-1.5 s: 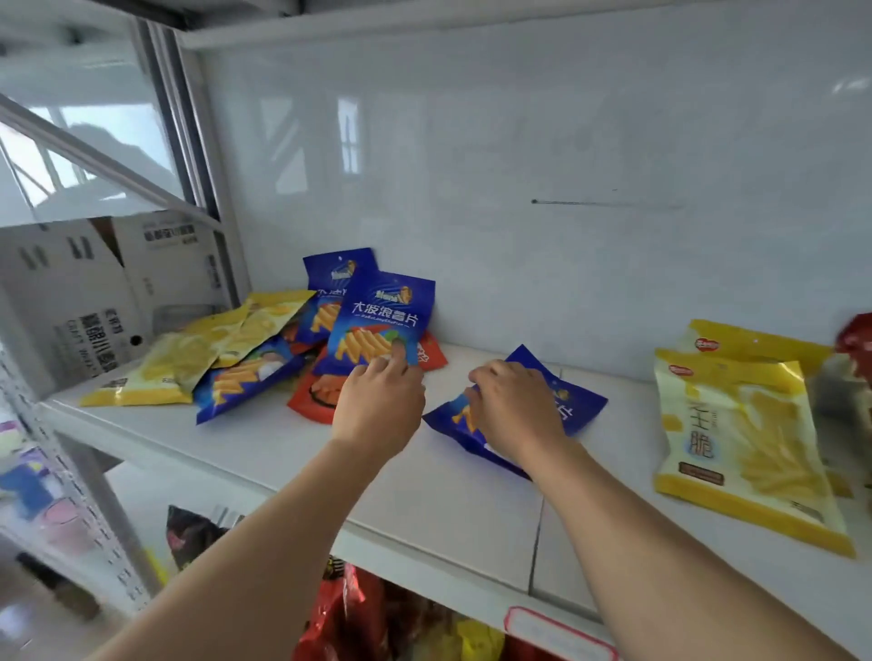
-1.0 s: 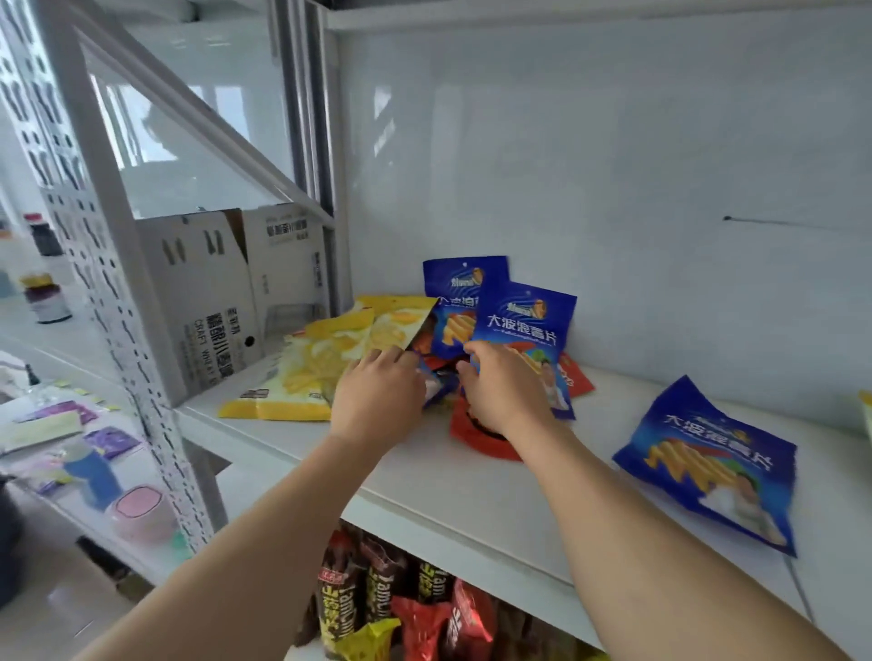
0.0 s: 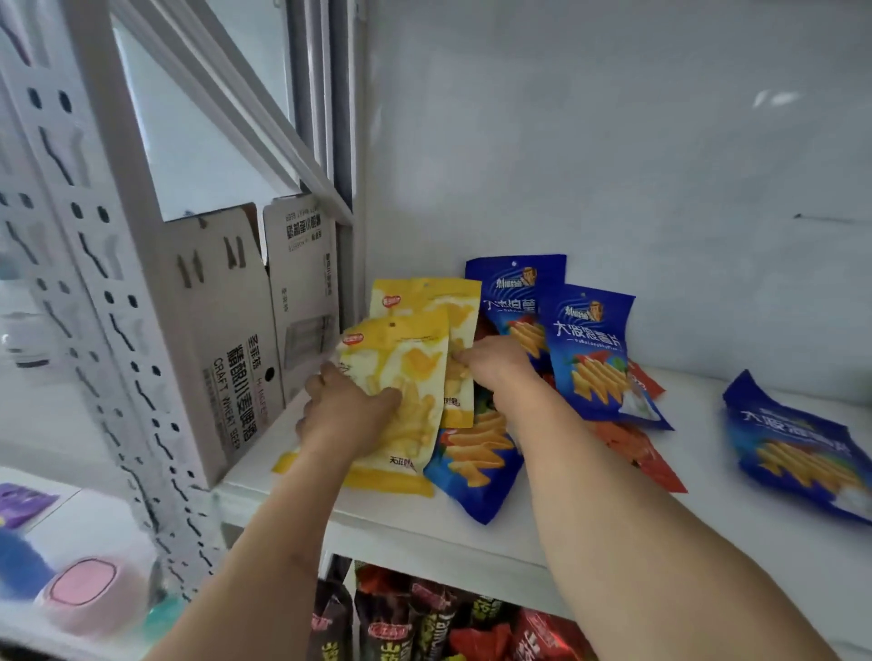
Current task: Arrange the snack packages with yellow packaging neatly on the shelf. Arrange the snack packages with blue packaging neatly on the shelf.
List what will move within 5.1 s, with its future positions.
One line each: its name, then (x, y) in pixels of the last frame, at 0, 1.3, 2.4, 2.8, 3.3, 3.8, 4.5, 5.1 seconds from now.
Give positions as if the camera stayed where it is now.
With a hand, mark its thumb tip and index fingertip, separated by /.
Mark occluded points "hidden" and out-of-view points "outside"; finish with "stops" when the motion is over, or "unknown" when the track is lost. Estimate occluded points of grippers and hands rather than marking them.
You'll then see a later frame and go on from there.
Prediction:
yellow cheese crisps bag: (381, 402) outside outside outside outside outside outside outside
yellow cheese crisps bag: (439, 338) outside outside outside outside stops
left hand: (396, 386)/(325, 364) outside outside outside outside outside outside (834, 420)/(789, 408)
right hand: (454, 349)/(462, 364) outside outside outside outside outside outside outside/(871, 420)

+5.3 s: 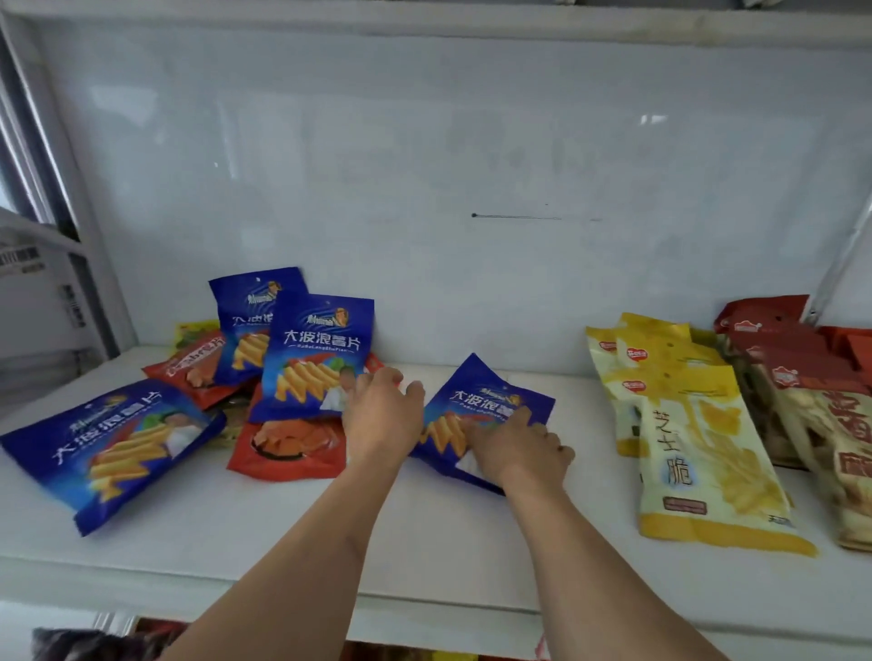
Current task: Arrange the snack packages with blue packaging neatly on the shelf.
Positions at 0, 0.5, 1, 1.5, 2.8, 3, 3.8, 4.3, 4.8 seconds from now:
blue potato chips bag: (474, 423) (412, 414) (412, 412) (423, 416) (528, 373) (532, 364) (523, 335) stops
blue potato chips bag: (313, 357) (317, 352) (323, 354) (325, 331) (478, 400) (500, 399) (518, 391) stops
left hand: (412, 382)/(398, 378) (333, 365)/(276, 352) (338, 376)/(259, 359) (318, 361)/(287, 343) (474, 398)/(454, 397) (496, 397)/(467, 391) (518, 388)/(485, 378) (480, 376)/(446, 366) (342, 347)/(337, 344)
right hand: (463, 416)/(523, 407) (396, 411)/(466, 395) (405, 411)/(460, 387) (416, 413)/(448, 403) (542, 351)/(534, 374) (550, 336)/(532, 370) (525, 352)/(540, 367) (523, 337)/(549, 321) (357, 338)/(368, 338)

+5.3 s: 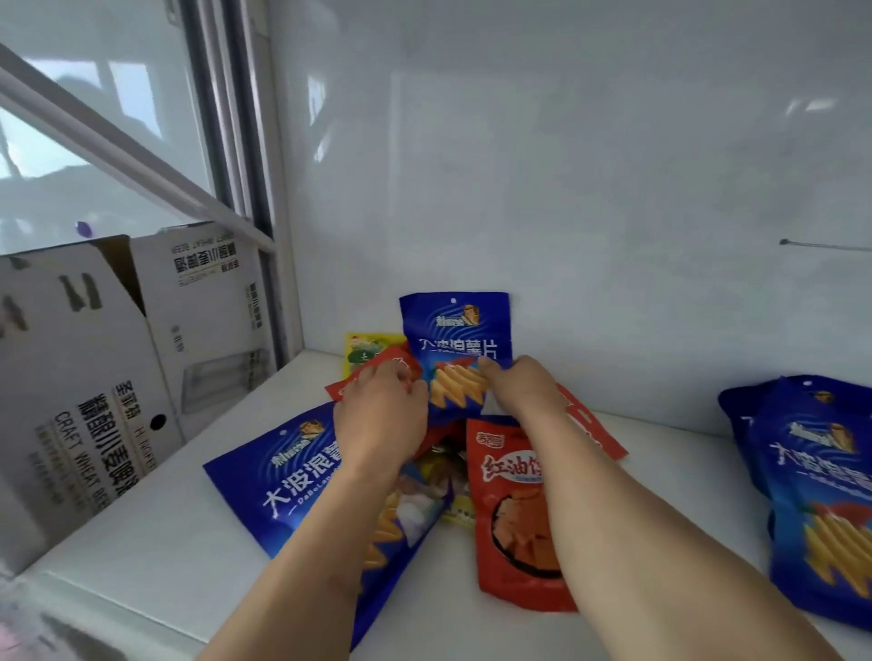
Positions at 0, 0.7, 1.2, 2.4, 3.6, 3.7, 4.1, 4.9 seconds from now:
blue potato chips bag: (458, 354) (470, 345) (467, 371) (468, 397) (796, 472) (858, 505) outside (858, 456)
blue potato chips bag: (334, 507) (341, 507) (335, 508) (308, 494) (537, 530) (619, 558) outside outside
left hand: (417, 374)/(404, 369) (351, 444)/(277, 436) (357, 472)/(276, 456) (308, 493)/(238, 429) (546, 538)/(520, 472) (633, 573)/(614, 511) outside/(842, 629) outside/(836, 561)
right hand: (481, 351)/(500, 373) (477, 353)/(486, 355) (469, 388)/(479, 391) (464, 421)/(482, 423) (845, 491)/(866, 511) outside outside outside

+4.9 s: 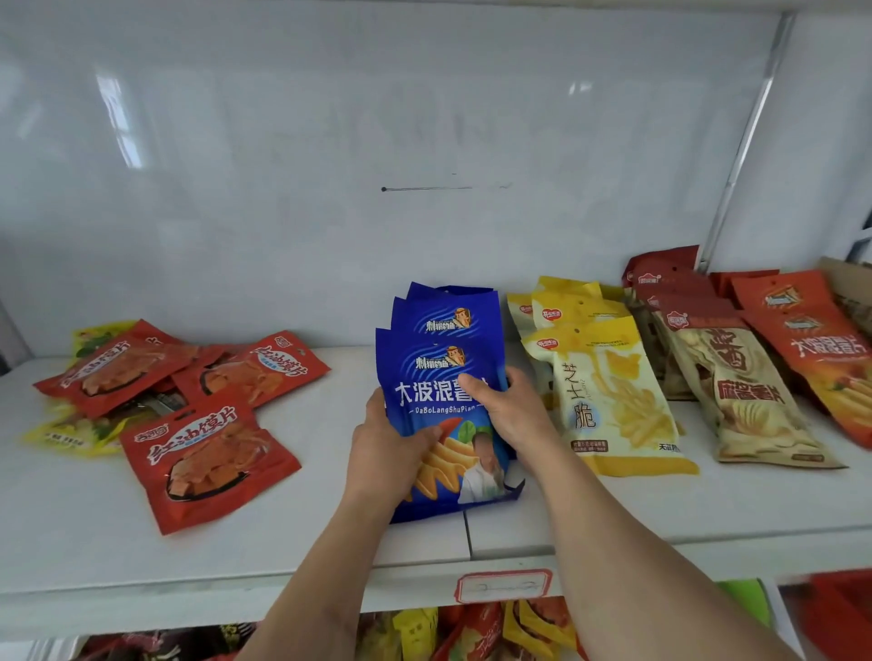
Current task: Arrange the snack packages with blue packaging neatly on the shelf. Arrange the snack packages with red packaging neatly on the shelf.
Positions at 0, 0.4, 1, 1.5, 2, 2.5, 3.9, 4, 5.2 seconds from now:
red snack packet: (208, 458) (208, 458) (208, 458) (208, 458) (155, 445) (73, 422) (26, 461) (28, 463) (155, 383)
red snack packet: (259, 372) (259, 372) (259, 372) (259, 372) (239, 369) (218, 351) (210, 376) (213, 374) (326, 353)
left hand: (445, 417)/(405, 390) (445, 406)/(400, 383) (441, 403)/(389, 381) (334, 402)/(314, 384) (227, 415)/(210, 397) (150, 403)/(168, 397) (90, 422)/(26, 387) (82, 428)/(31, 379) (180, 367)/(189, 357)
right hand: (457, 375)/(473, 374) (457, 373)/(479, 369) (457, 367)/(490, 355) (394, 335)/(414, 310) (246, 358)/(282, 385) (198, 366)/(241, 361) (178, 373)/(269, 351) (182, 364)/(270, 357) (326, 331)/(341, 341)

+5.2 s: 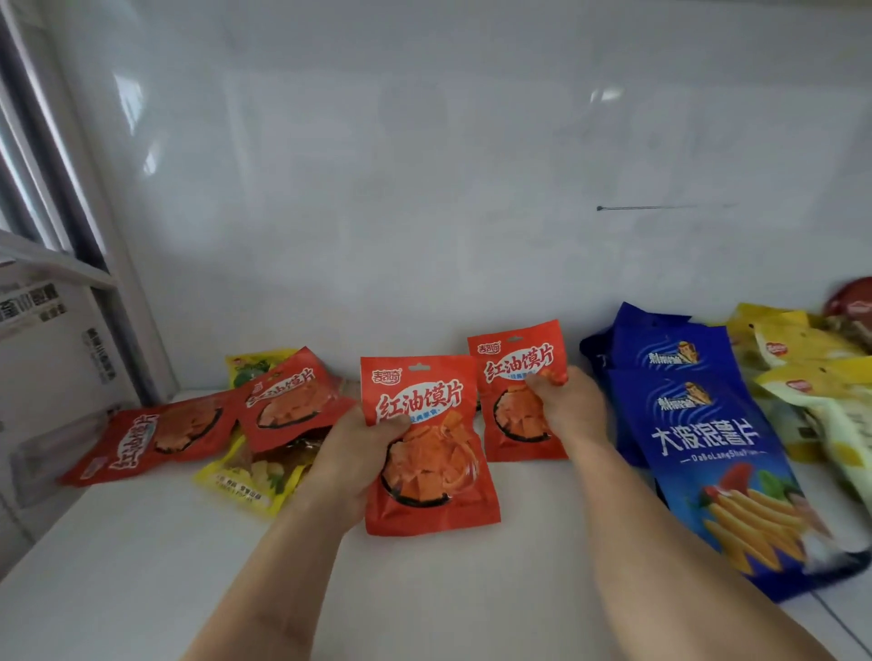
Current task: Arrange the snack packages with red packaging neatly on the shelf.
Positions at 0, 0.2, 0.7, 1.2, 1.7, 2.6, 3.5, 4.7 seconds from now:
red snack packet: (426, 444) (458, 441) (517, 421) (528, 427) (522, 427) (522, 392) stops
red snack packet: (522, 391) (531, 391) (512, 350) (502, 356) stops
red snack packet: (157, 436) (157, 436) (157, 436) (157, 436) (157, 436) (157, 436) (190, 459) (390, 482)
red snack packet: (289, 401) (289, 401) (289, 401) (289, 401) (289, 401) (304, 401) (314, 405) (508, 426)
left hand: (411, 416)/(415, 404) (448, 420)/(446, 409) (498, 396)/(488, 385) (501, 396)/(476, 383) (494, 393)/(471, 387) (235, 380)/(204, 379) (213, 459)/(91, 453) (378, 479)/(325, 432)
right hand: (528, 367)/(536, 378) (536, 374)/(543, 381) (564, 340)/(539, 373) (525, 369)/(540, 371) (520, 369)/(544, 370) (292, 375)/(331, 371) (287, 412)/(327, 404) (518, 429)/(530, 419)

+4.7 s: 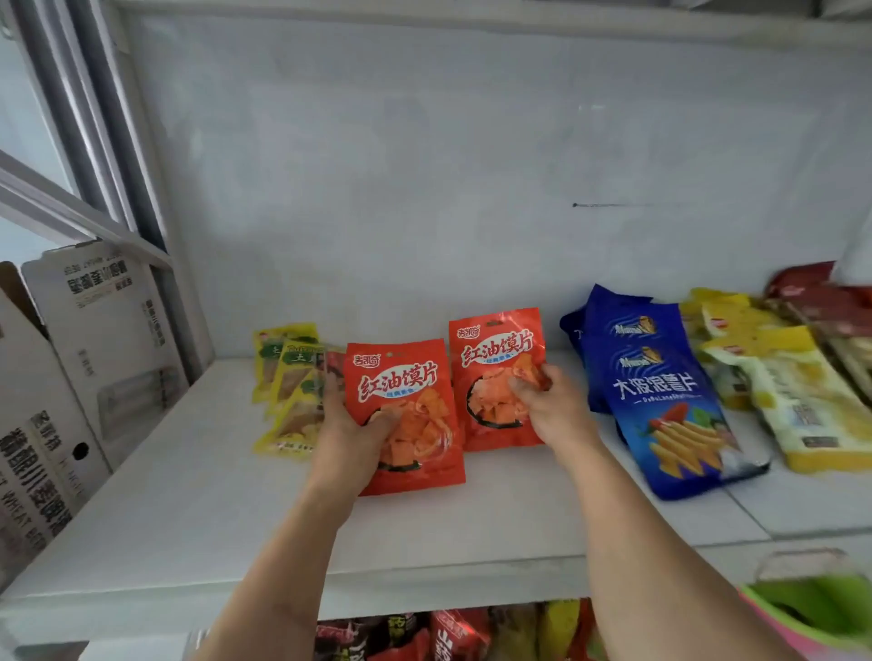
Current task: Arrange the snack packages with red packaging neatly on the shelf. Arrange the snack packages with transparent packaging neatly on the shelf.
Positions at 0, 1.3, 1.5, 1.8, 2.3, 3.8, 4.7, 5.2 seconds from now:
red snack packet: (405, 416) (535, 439) (533, 439) (534, 436) stops
red snack packet: (499, 380) (519, 365) stops
small transparent snack packet: (433, 363) (433, 363) (433, 363) (433, 363) (433, 363) (365, 375) (401, 378) (399, 381)
small transparent snack packet: (373, 368) (373, 368) (373, 368) (373, 368) (373, 368) (315, 382) (332, 384) (316, 372)
left hand: (398, 407)/(354, 375) (533, 420)/(490, 403) (531, 417)/(485, 401) (529, 415)/(491, 403) (428, 390)/(403, 360) (337, 372)/(300, 358) (299, 373)/(322, 363) (331, 385)/(356, 378)
right hand: (506, 375)/(516, 369) (535, 384)/(550, 376) (531, 392)/(551, 375) (526, 385)/(563, 360) (445, 354)/(446, 340) (375, 368)/(411, 356) (399, 375)/(429, 370) (397, 376)/(428, 370)

